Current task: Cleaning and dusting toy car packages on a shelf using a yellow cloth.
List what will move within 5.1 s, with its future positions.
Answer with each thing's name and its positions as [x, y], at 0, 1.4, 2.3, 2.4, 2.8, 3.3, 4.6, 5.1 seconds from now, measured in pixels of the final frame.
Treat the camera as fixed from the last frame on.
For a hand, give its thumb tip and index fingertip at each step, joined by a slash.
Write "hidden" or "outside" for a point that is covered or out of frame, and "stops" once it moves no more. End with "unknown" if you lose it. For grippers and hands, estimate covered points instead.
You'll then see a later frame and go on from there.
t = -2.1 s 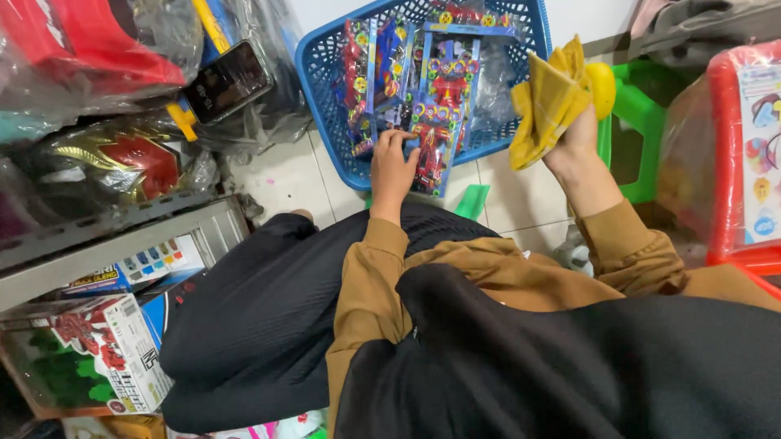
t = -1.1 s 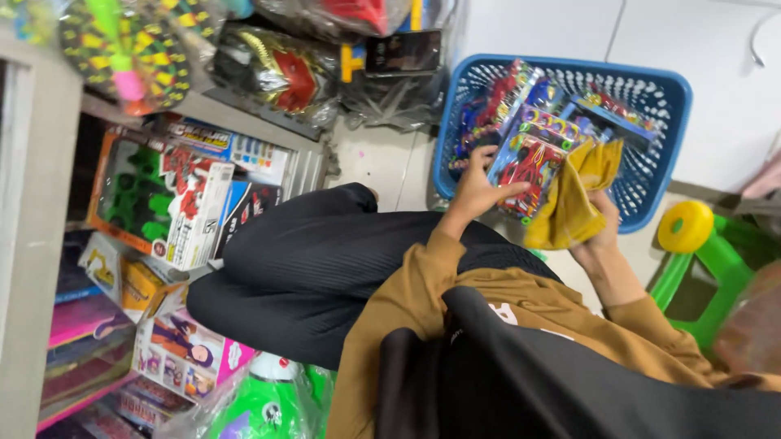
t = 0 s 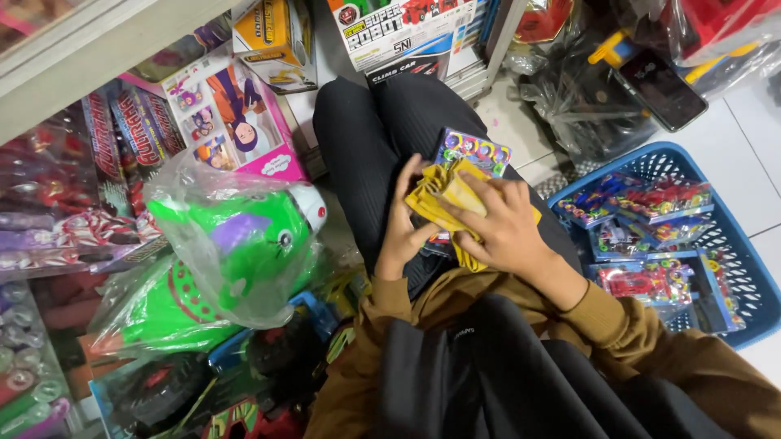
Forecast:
yellow cloth: [449, 205] [478, 167] [470, 137] [449, 156] [471, 147] [455, 154] [459, 167] [458, 151]
red toy car package: [464, 177] [450, 191] [440, 176] [456, 160] [452, 182] [454, 183] [438, 180] [426, 173]
left hand: [444, 218]/[418, 161] [468, 240]/[400, 199] [477, 211]/[408, 170] [469, 209]/[401, 180] [477, 214]/[407, 183] [477, 216]/[398, 184] [446, 209]/[372, 158] [440, 203]/[369, 149]
right hand: [455, 232]/[442, 204] [476, 201]/[476, 176] [459, 167]/[464, 126] [454, 181]/[456, 146] [470, 170]/[472, 131] [461, 179]/[459, 142] [458, 195]/[451, 161] [449, 178]/[447, 144]

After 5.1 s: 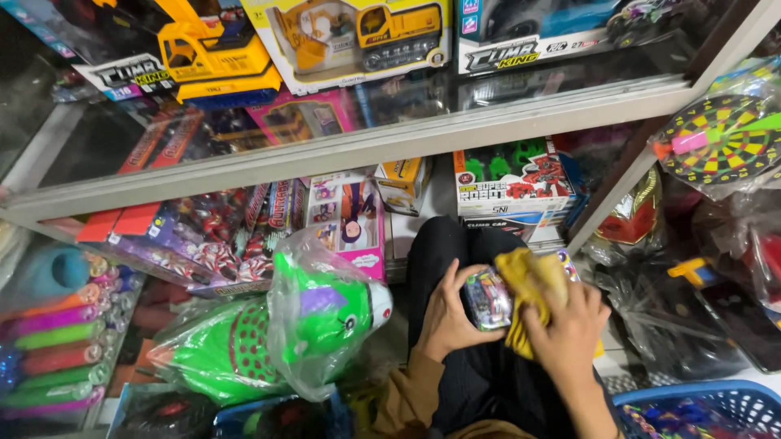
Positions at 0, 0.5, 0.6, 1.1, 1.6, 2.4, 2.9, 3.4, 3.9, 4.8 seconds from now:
yellow cloth: [533, 289] [531, 284] [522, 260] [522, 271] [526, 268] [493, 278] [501, 245] [505, 242] [531, 261] [485, 273]
red toy car package: [500, 295] [495, 291] [488, 284] [487, 290] [490, 285] [511, 287] [495, 277] [487, 275] [494, 276] [521, 274]
left hand: [504, 327]/[462, 259] [496, 325]/[450, 255] [496, 323]/[450, 252] [492, 327]/[444, 259] [493, 325]/[444, 257] [488, 317]/[448, 255] [499, 312]/[449, 250] [499, 312]/[448, 249] [500, 314]/[449, 247] [491, 310]/[443, 254]
right hand: [519, 308]/[526, 280] [518, 301]/[523, 270] [514, 282]/[520, 253] [513, 287]/[519, 259] [516, 283]/[522, 254] [483, 305]/[486, 268] [491, 270]/[493, 235] [499, 264]/[502, 232] [523, 276]/[528, 245] [476, 300]/[476, 262]

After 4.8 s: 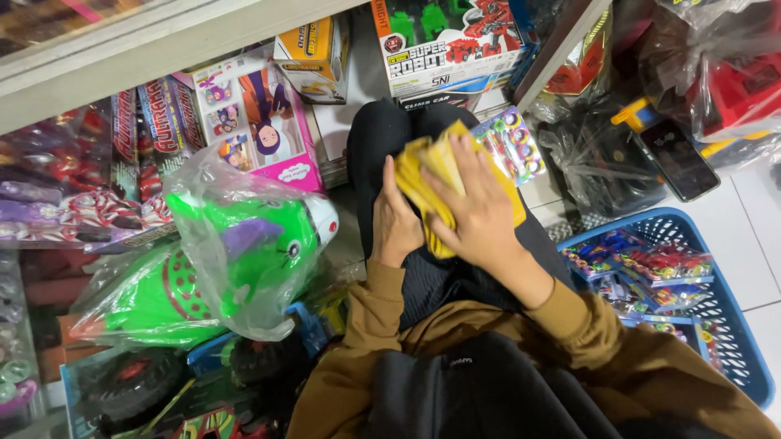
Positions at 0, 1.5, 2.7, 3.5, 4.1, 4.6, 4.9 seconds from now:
yellow cloth: [439, 177] [462, 148] [469, 141] [437, 158] [423, 177] [469, 132] [430, 176]
red toy car package: [478, 165] [431, 175] [429, 180] [455, 169] [464, 153] [438, 178] [465, 153]
left hand: [450, 212]/[385, 161] [451, 203]/[377, 149] [447, 213]/[362, 163] [445, 214]/[362, 165] [433, 208]/[358, 165] [458, 214]/[375, 158] [440, 206]/[361, 165]
right hand: [433, 210]/[427, 166] [449, 180]/[449, 135] [455, 168]/[459, 125] [427, 190]/[421, 145] [417, 213]/[407, 167] [465, 155]/[465, 114] [423, 212]/[408, 170]

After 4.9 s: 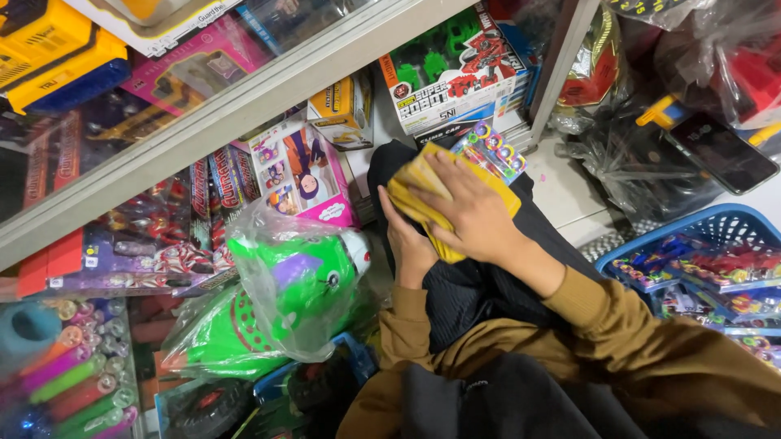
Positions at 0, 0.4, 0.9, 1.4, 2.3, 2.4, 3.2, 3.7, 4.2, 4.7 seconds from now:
yellow cloth: [434, 193] [472, 160] [437, 208] [477, 141] [441, 211] [459, 197] [428, 202] [470, 158] [523, 152] [508, 164]
red toy car package: [470, 171] [447, 198] [470, 172] [456, 194] [474, 172] [467, 180] [468, 171] [450, 196] [463, 195] [459, 184]
left hand: [454, 221]/[379, 192] [468, 225]/[379, 185] [450, 223]/[382, 191] [472, 228]/[388, 188] [452, 226]/[391, 198] [465, 226]/[382, 196] [449, 215]/[373, 198] [475, 237]/[406, 191] [436, 219]/[422, 208] [453, 197]/[411, 200]
right hand: [433, 225]/[414, 189] [469, 180]/[465, 143] [438, 247]/[418, 212] [477, 161]/[474, 130] [444, 244]/[427, 209] [466, 229]/[450, 193] [431, 235]/[408, 203] [481, 180]/[467, 147] [531, 157]/[521, 152] [504, 188]/[511, 147]

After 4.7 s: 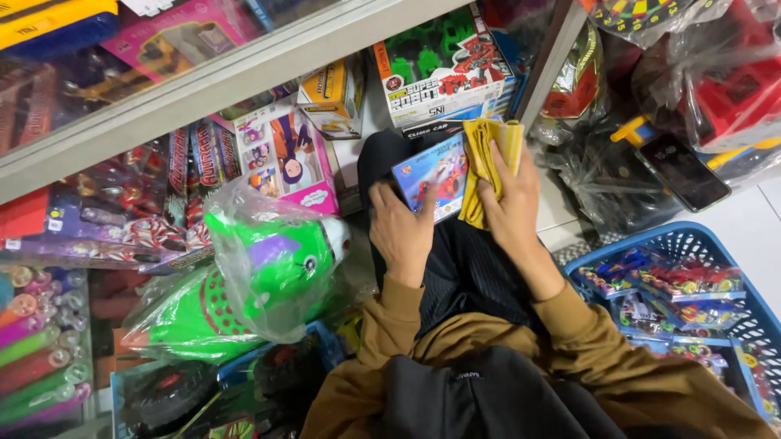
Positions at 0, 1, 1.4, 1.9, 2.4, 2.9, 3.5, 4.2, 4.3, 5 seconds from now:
yellow cloth: [491, 159] [397, 184] [414, 195] [461, 166] [435, 169] [420, 166] [420, 169] [410, 182] [404, 198] [475, 170]
red toy car package: [442, 174] [445, 158] [440, 160] [419, 177] [414, 179] [423, 172] [431, 172] [446, 162] [447, 165] [426, 179]
left hand: [435, 186]/[394, 186] [404, 196]/[369, 164] [421, 205]/[361, 164] [426, 212]/[343, 164] [426, 214]/[343, 162] [423, 209]/[345, 165] [425, 213]/[357, 162] [424, 211]/[357, 166] [420, 209]/[357, 166] [427, 213]/[367, 163]
right hand: [485, 182]/[495, 143] [393, 209]/[387, 174] [420, 221]/[400, 186] [453, 185]/[456, 150] [439, 190]/[421, 158] [412, 187]/[409, 151] [416, 197]/[407, 159] [415, 207]/[402, 168] [411, 231]/[391, 196] [462, 191]/[469, 152]

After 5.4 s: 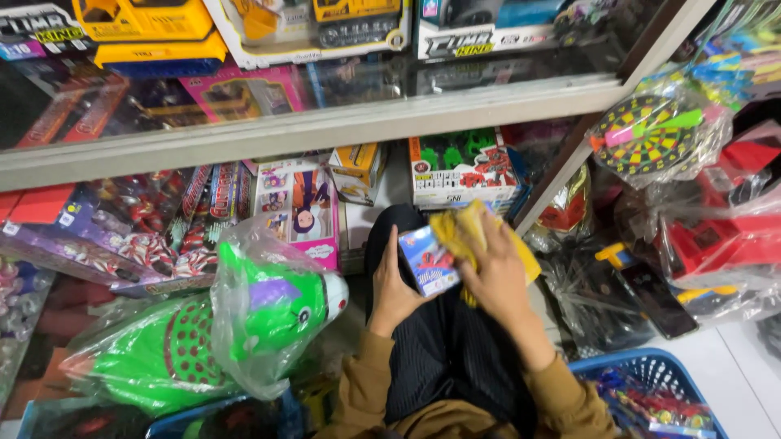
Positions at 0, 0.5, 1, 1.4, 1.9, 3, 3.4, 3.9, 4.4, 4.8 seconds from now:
yellow cloth: [470, 238] [433, 262] [466, 254] [479, 230] [447, 256] [504, 239] [419, 261] [481, 244] [491, 238] [450, 257]
red toy car package: [439, 256] [466, 243] [447, 256] [438, 258] [430, 232] [459, 260] [469, 249] [455, 267] [455, 261] [483, 248]
left hand: [443, 286]/[393, 227] [438, 274]/[389, 229] [445, 282]/[385, 230] [421, 278]/[406, 246] [449, 282]/[409, 245] [453, 280]/[432, 244] [430, 276]/[420, 252] [456, 284]/[435, 249] [460, 286]/[437, 243] [440, 276]/[428, 251]
right hand: [462, 259]/[465, 227] [426, 290]/[418, 252] [458, 282]/[452, 245] [480, 247]/[474, 213] [457, 274]/[444, 242] [499, 252]/[505, 226] [412, 290]/[415, 260] [469, 269]/[475, 245] [475, 265]/[481, 242] [444, 283]/[448, 259]

